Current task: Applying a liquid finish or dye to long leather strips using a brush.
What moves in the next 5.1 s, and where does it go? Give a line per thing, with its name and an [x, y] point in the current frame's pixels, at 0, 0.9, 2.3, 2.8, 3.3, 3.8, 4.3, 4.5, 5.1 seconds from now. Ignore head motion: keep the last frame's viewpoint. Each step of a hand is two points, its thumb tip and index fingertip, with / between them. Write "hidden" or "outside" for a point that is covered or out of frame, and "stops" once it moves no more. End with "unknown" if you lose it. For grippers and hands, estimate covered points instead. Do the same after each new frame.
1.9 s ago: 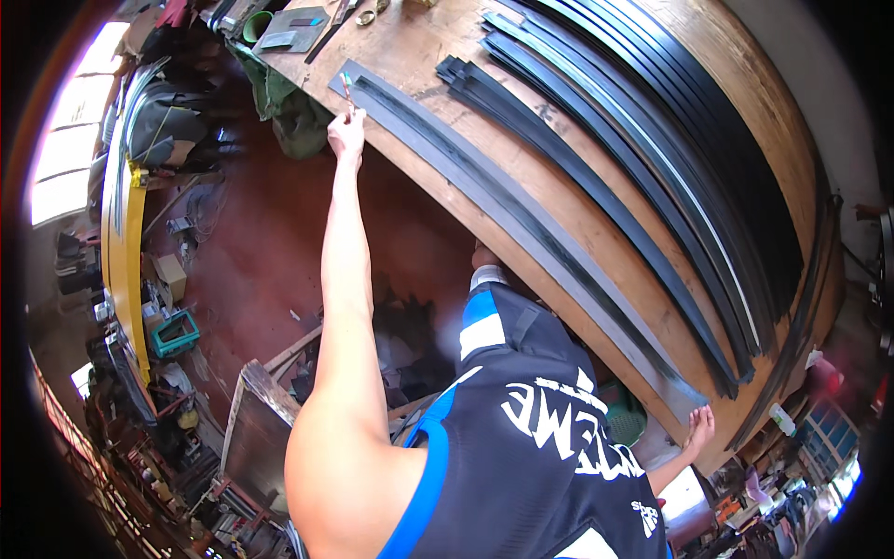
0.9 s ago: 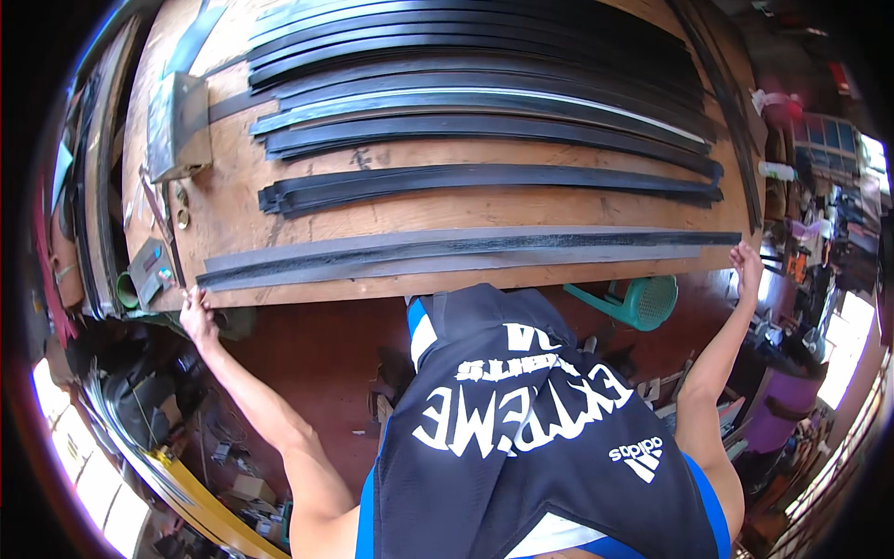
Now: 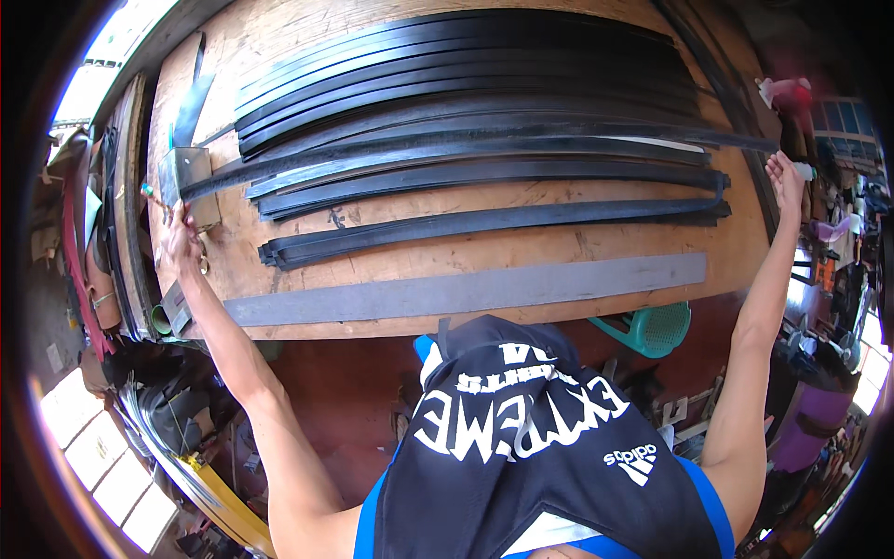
toothbrush with green bristles: [158, 201] [206, 166] [208, 252] [214, 256] [236, 263] [299, 259] [599, 173] [617, 184] [273, 254]
long black leather strip: [489, 141] [480, 126] [506, 132] [506, 132] hidden hidden hidden hidden hidden
long black leather strip: hidden [501, 248] [501, 248] [501, 248] [520, 233] [529, 210] [577, 203] [598, 208] [511, 237]
left hand: [181, 204]/[184, 205] [225, 165]/[228, 168] [228, 259]/[228, 259] [238, 266]/[237, 267] [258, 263]/[256, 281] [325, 253]/[320, 263] [608, 197]/[609, 190] [624, 213]/[618, 208] [289, 292]/[281, 285]
right hand: [778, 152]/[775, 150] [754, 135]/[752, 135] [716, 133]/[714, 136] [711, 135]/[708, 132] [728, 182]/[728, 189] [726, 199]/[723, 198] [775, 230]/[777, 216] [805, 252]/[808, 232] [751, 257]/[753, 248]

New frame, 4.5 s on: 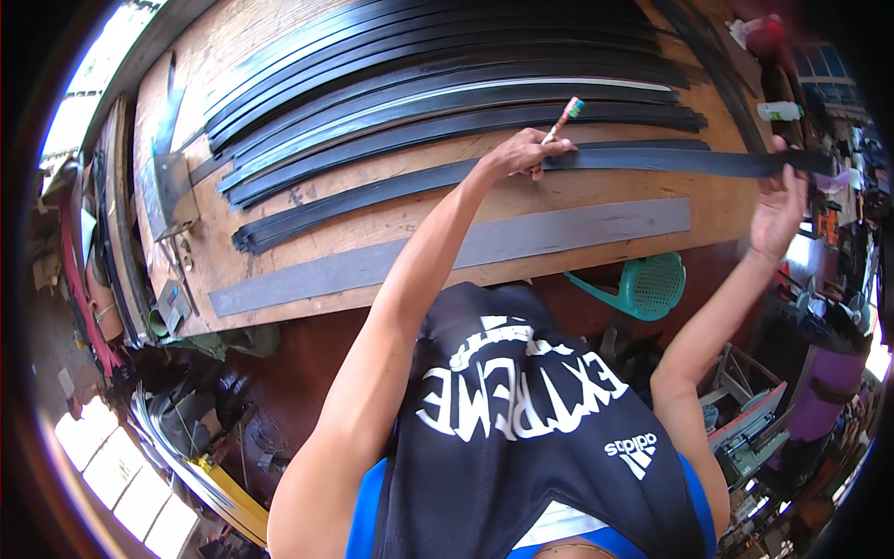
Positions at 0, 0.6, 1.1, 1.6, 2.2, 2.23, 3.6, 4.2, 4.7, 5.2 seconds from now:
toothbrush with green bristles: [560, 123] [239, 237] [211, 284] [220, 284] [204, 297] [204, 300] [200, 280] [197, 230] [199, 225] [210, 222]
long black leather strip: [559, 159] [476, 202] [418, 250] [421, 256] [423, 255] [422, 253] [343, 263] stops
left hand: [571, 150]/[569, 150] [255, 271]/[249, 266] [220, 308]/[213, 306] [232, 304]/[226, 303] [212, 312]/[211, 312] [213, 315]/[212, 315] [208, 296]/[208, 287] [199, 245]/[209, 240] [207, 238]/[207, 231] [215, 232]/[215, 225]
right hand: [789, 169]/[789, 147] [738, 197]/[738, 189] [678, 215]/[681, 209] [657, 221]/[663, 220] [640, 230]/[648, 228] [640, 229]/[648, 227] [186, 200]/[182, 191] [188, 195]/[165, 206] stops

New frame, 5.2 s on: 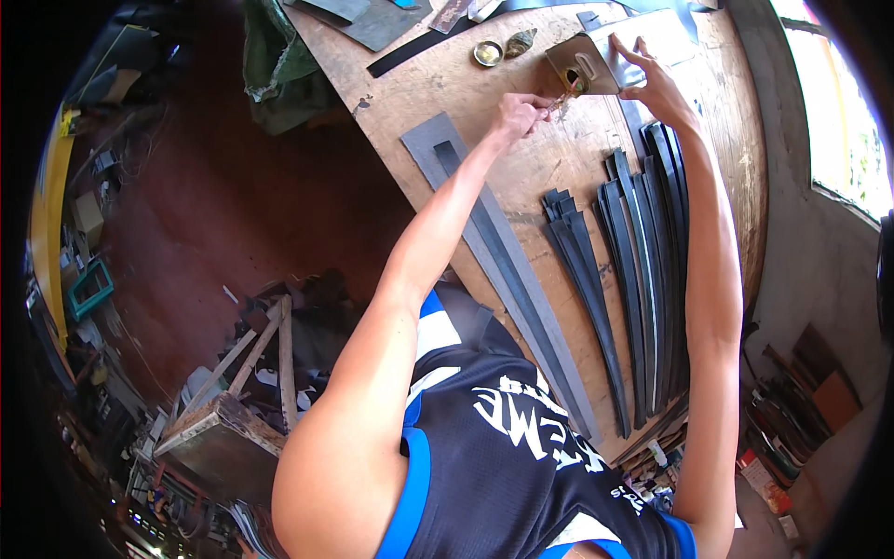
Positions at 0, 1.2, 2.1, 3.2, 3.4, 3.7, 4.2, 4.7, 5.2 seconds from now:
toothbrush with green bristles: [557, 103] [435, 169] [438, 148] [443, 155] [448, 177] [448, 180] [428, 146] [449, 159] [484, 126]
left hand: [541, 111]/[550, 109] [414, 160]/[412, 155] [431, 141]/[415, 131] [431, 147]/[414, 141] [434, 163]/[420, 157] [433, 161]/[415, 155] [412, 135]/[395, 133] [436, 168]/[418, 162] [448, 132]/[456, 107]
right hand: [620, 93]/[610, 38] [591, 182]/[595, 173] [505, 275]/[512, 273] stops

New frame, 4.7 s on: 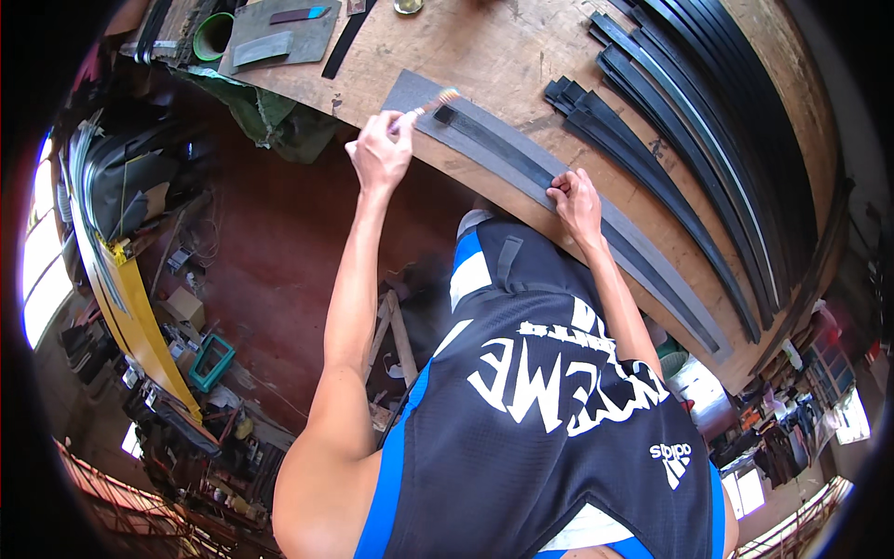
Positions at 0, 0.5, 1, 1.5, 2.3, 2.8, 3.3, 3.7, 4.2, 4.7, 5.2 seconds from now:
toothbrush with green bristles: [430, 106] [453, 62] [451, 130] [376, 93] [413, 111] [367, 90] [460, 10] outside outside outside outside
left hand: [421, 120]/[406, 123] [424, 85]/[416, 61] [436, 128]/[417, 128] [365, 94]/[346, 102] [403, 112]/[384, 119] [361, 93]/[343, 106] [441, 32]/[439, 30] [462, 1]/[461, 3] outside outside outside
right hand: [555, 191]/[561, 187] [554, 190]/[560, 187] [554, 190]/[561, 187] [555, 191]/[561, 187] [555, 191]/[561, 187] [558, 197]/[563, 189] [564, 189]/[565, 189] [589, 48]/[587, 33] outside outside outside

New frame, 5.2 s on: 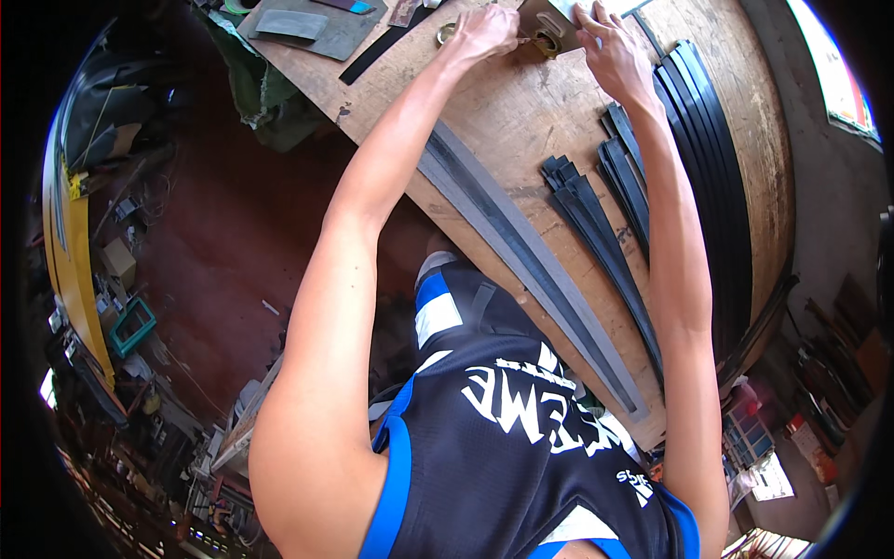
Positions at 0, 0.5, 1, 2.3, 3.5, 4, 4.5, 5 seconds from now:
toothbrush with green bristles: [525, 41] [533, 68] [460, 52] [540, 278] [486, 204] [512, 241] [510, 238] [490, 221]
long black leather strip: [529, 260] [529, 260] [529, 260] [556, 297] [551, 286] stops
rectangular metal can: [567, 20] [565, 17] [568, 17] [577, 66] hidden hidden hidden hidden
left hand: [503, 33]/[508, 34] [513, 85]/[517, 84] [451, 78]/[454, 70] [527, 269]/[526, 263] [472, 190]/[470, 188] [497, 232]/[491, 228] [496, 229]/[490, 226] [472, 211]/[465, 208]
right hand: [586, 42]/[582, 20] [594, 43]/[583, 24] [584, 40]/[579, 22] [568, 319]/[574, 312] stops

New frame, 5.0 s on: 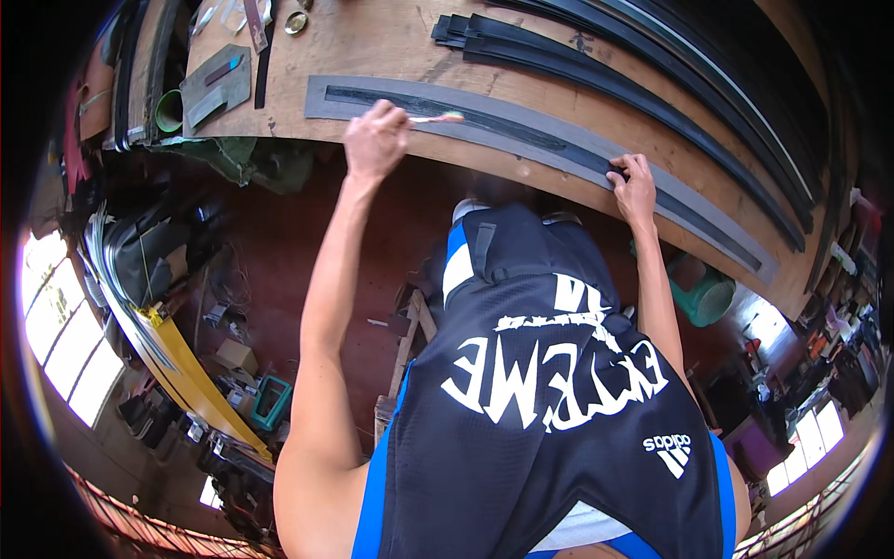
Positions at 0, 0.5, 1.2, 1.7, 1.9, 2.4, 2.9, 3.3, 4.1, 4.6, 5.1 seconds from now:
toothbrush with green bristles: [433, 119] [356, 100] [317, 104] [384, 115] [473, 134] [438, 114] [415, 115] [347, 107] [545, 152] [475, 127] [511, 140]
long black leather strip: [566, 150] [567, 150] [564, 147] [569, 148] [567, 148] [567, 148] [565, 148] [564, 147] [583, 157] [576, 154] [574, 153]
left hand: [407, 121]/[400, 123] [340, 107]/[335, 111] [302, 114]/[298, 117] [357, 124]/[352, 125] [450, 133]/[443, 133] [413, 118]/[407, 120] [396, 122]/[389, 125] [332, 119]/[329, 123] [526, 157]/[516, 157] [459, 135]/[450, 139] [490, 143]/[481, 145]

